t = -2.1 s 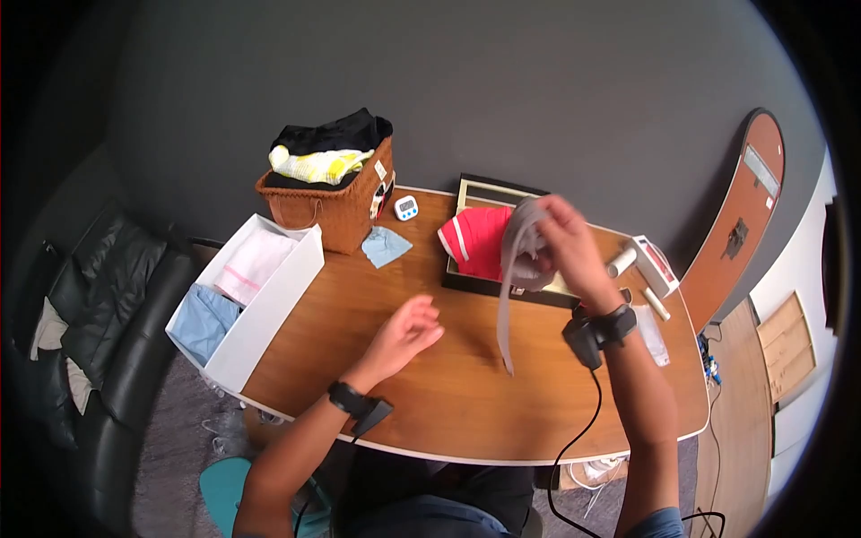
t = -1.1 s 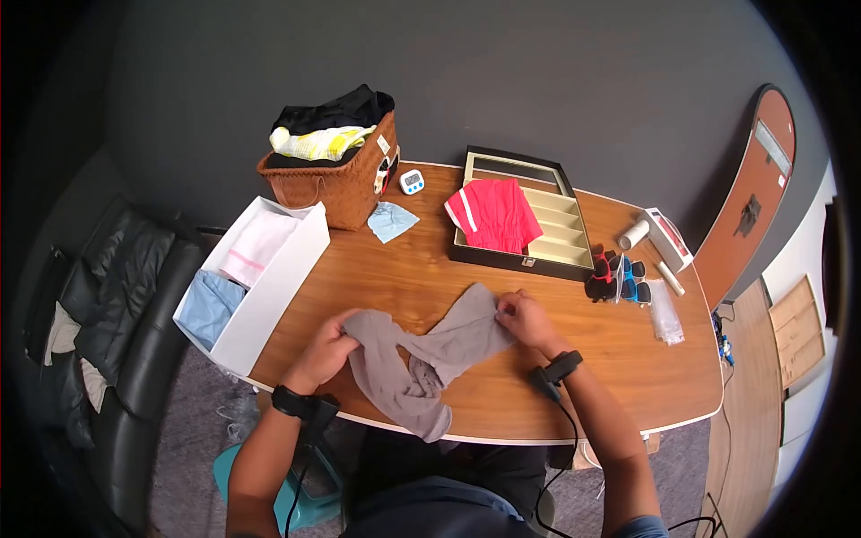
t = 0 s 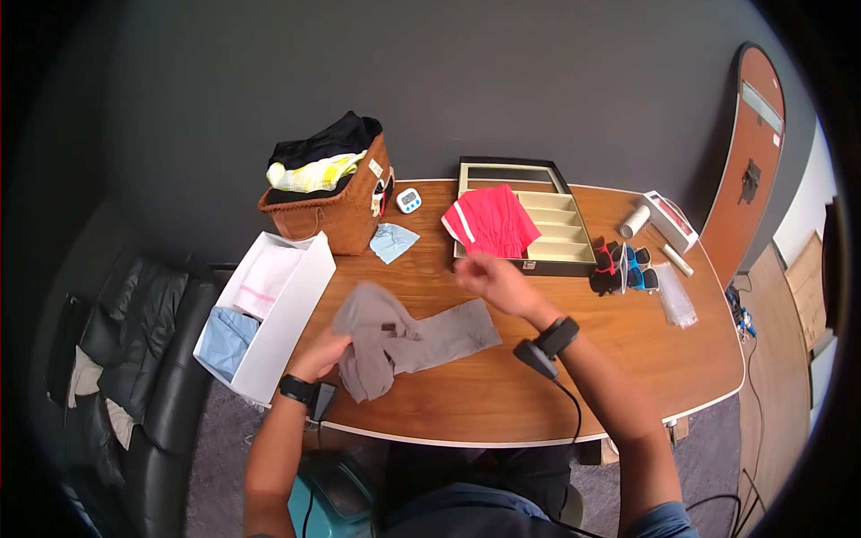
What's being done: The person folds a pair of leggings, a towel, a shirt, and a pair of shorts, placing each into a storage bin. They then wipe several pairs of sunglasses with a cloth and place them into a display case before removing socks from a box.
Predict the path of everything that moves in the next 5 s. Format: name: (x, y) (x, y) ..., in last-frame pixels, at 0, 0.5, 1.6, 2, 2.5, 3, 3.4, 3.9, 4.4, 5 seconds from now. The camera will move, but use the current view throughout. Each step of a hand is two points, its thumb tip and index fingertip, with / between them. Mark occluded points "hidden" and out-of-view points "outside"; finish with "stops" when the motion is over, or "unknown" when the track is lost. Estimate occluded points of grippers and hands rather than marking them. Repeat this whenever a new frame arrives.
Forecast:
grey leggings: (390, 339) (416, 345) (512, 305) (515, 354) (515, 352) (515, 348) (517, 350) (517, 353) (521, 354) (500, 355)
left hand: (364, 330)/(374, 325) (345, 341)/(354, 336) (320, 281)/(330, 272) (335, 347)/(335, 331) (324, 312)/(323, 304) (317, 316)/(316, 309) (306, 327)/(304, 322) (312, 353)/(309, 346) (299, 353)/(297, 347) (316, 354)/(314, 343)
right hand: (456, 287)/(457, 271) (519, 309)/(520, 296) (707, 303)/(704, 287) (664, 354)/(672, 335) (679, 337)/(681, 335) (683, 349)/(685, 343) (683, 367)/(684, 360) (670, 384)/(660, 355) (692, 383)/(691, 378) (669, 366)/(675, 362)

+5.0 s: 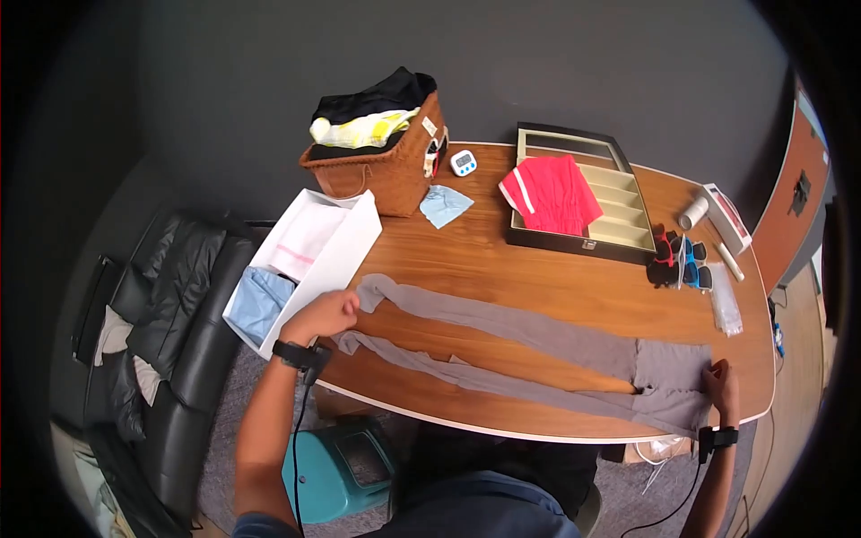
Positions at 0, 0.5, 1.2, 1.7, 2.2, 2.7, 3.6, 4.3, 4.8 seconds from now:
grey leggings: (545, 336) (563, 331) (569, 332) (567, 330) (584, 335) (566, 324) (567, 331) (553, 328) (555, 332)
left hand: (354, 321)/(353, 309) (361, 295)/(368, 285) (384, 281)/(384, 273) (365, 290)/(369, 288) (369, 305)/(371, 297) (383, 349)/(382, 339) (358, 342)/(364, 336) (352, 344)/(363, 344) (339, 288)/(347, 288)
right hand: (709, 374)/(715, 371) (736, 366)/(740, 361) (725, 367)/(726, 363) (729, 370)/(730, 364) (730, 389)/(735, 375) (728, 429)/(730, 420) (744, 401)/(745, 400) (741, 398)/(740, 398) (756, 355)/(757, 352)

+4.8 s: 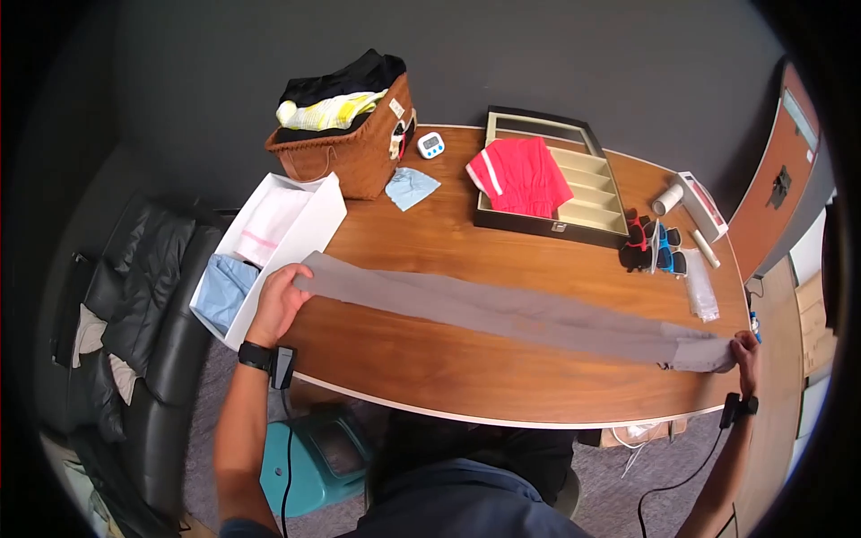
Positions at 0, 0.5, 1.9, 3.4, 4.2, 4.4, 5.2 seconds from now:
grey leggings: (525, 316) (544, 315) (570, 322) (512, 313) (475, 319) (487, 318) (474, 336)
left hand: (300, 272)/(308, 273) (341, 279)/(344, 268) (345, 289)/(341, 279) (503, 276)/(518, 273) (375, 276)/(371, 271) (382, 290)/(374, 279) (399, 305)/(399, 296)
right hand: (735, 342)/(736, 339) (723, 337)/(727, 326) (733, 322)/(733, 318) (536, 334)/(517, 290) (593, 324)/(599, 324) (611, 303)/(613, 300) (546, 310)/(556, 295)

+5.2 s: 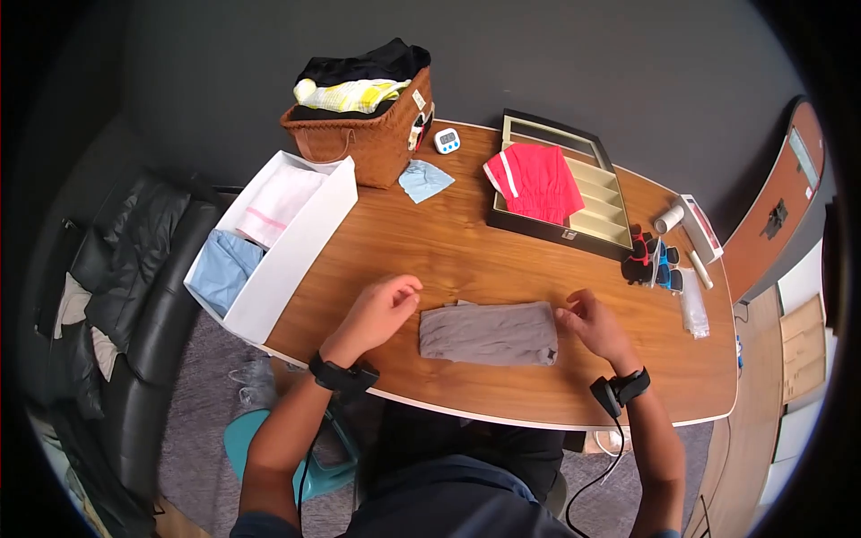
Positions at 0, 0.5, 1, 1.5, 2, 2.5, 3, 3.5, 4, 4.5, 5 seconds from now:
grey leggings: (488, 334) (535, 332) (499, 340) (450, 348) (216, 258) (234, 268) (225, 272) stops
red shorts with white stripes: (534, 182) (534, 182) (534, 182) (534, 182) (534, 182) (534, 182) (534, 182) (542, 183) (585, 161) (530, 275) (526, 345)
left hand: (416, 297)/(414, 289) (491, 337)/(494, 328) (478, 332)/(473, 306) (447, 327)/(452, 297) (200, 244)/(206, 236) (227, 279)/(229, 261) (516, 200)/(514, 194) (525, 209)/(530, 189) (613, 100)/(612, 86) (524, 128)/(520, 112) (441, 300)/(441, 306)
right hand: (557, 313)/(566, 300) (574, 314)/(578, 307) (519, 334)/(525, 320) (467, 322)/(471, 302) (493, 330)/(487, 313) (526, 332)/(516, 321) (566, 328)/(557, 327) (571, 325)/(563, 323) (570, 321)/(570, 305) (595, 347)/(587, 311) (655, 282)/(638, 274)

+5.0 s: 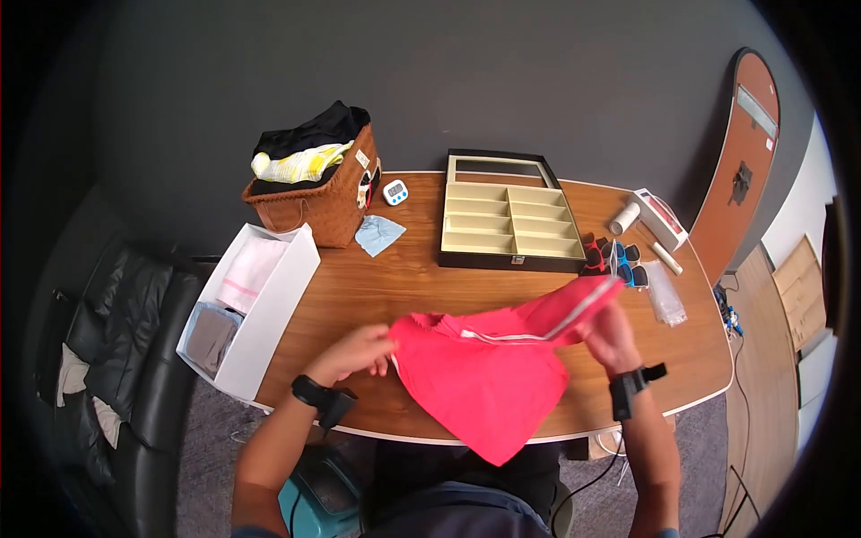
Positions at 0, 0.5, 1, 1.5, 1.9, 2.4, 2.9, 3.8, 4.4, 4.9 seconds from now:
red shorts with white stripes: (487, 370) (491, 374) (472, 388) (472, 394) (476, 397) (484, 397) (476, 387) (519, 398) (458, 374) (231, 249)
left hand: (398, 342)/(400, 347) (427, 346)/(435, 326) (377, 349)/(392, 347) (408, 347)/(400, 339) (419, 353)/(414, 339) (417, 355)/(412, 345) (418, 344)/(410, 336) (502, 386)/(484, 366) (444, 350)/(447, 340) (212, 228)/(214, 223)
right hand: (604, 286)/(584, 283) (572, 313)/(565, 315) (534, 442)/(524, 433) (475, 394)/(467, 377) (506, 373)/(509, 340) (552, 386)/(557, 377) (522, 378)/(515, 363) (527, 390)/(538, 350) (486, 355)/(488, 341) (496, 354)/(492, 348)

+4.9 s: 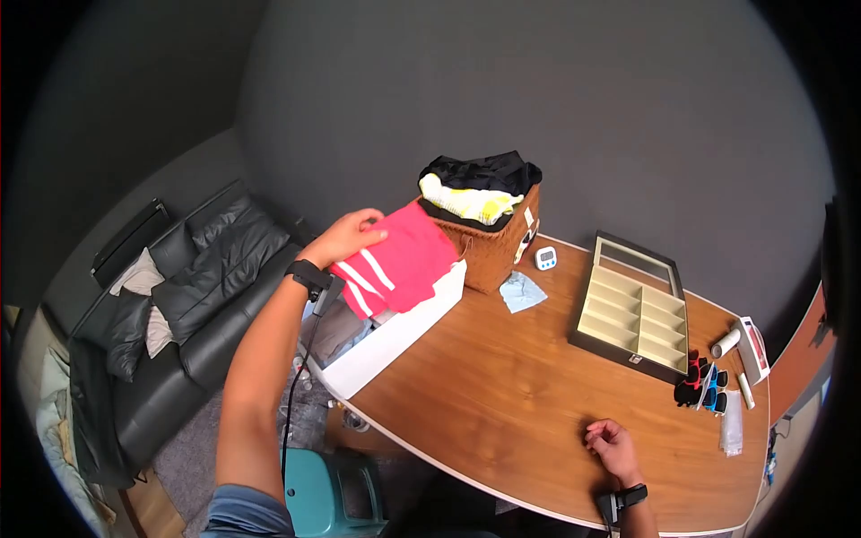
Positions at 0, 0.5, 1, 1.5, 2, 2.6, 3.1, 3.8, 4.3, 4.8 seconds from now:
red shorts with white stripes: (397, 260) (406, 280) (397, 285) stops
clear plastic bags: (732, 424) (732, 424) (732, 424) (729, 440) (685, 446) (618, 458) (589, 454) stops
white-framed sunglasses: (706, 385) (706, 385) (706, 385) (706, 385) (706, 385) (706, 385) (709, 375) (689, 416) (634, 411) (628, 392)
left hand: (388, 234)/(387, 229) (411, 283)/(411, 273) (535, 433)/(536, 425) (532, 435)/(531, 429) (531, 436)/(531, 429) (531, 435)/(532, 429) (524, 429)/(527, 425) stops
right hand: (591, 437)/(590, 432) (592, 435)/(590, 429) (714, 414)/(734, 399) (718, 466)/(721, 457) (670, 480)/(682, 458) (630, 480)/(646, 453) (692, 384)/(712, 373) (686, 422)/(691, 425) (656, 413)/(662, 403) (688, 387)/(690, 388)

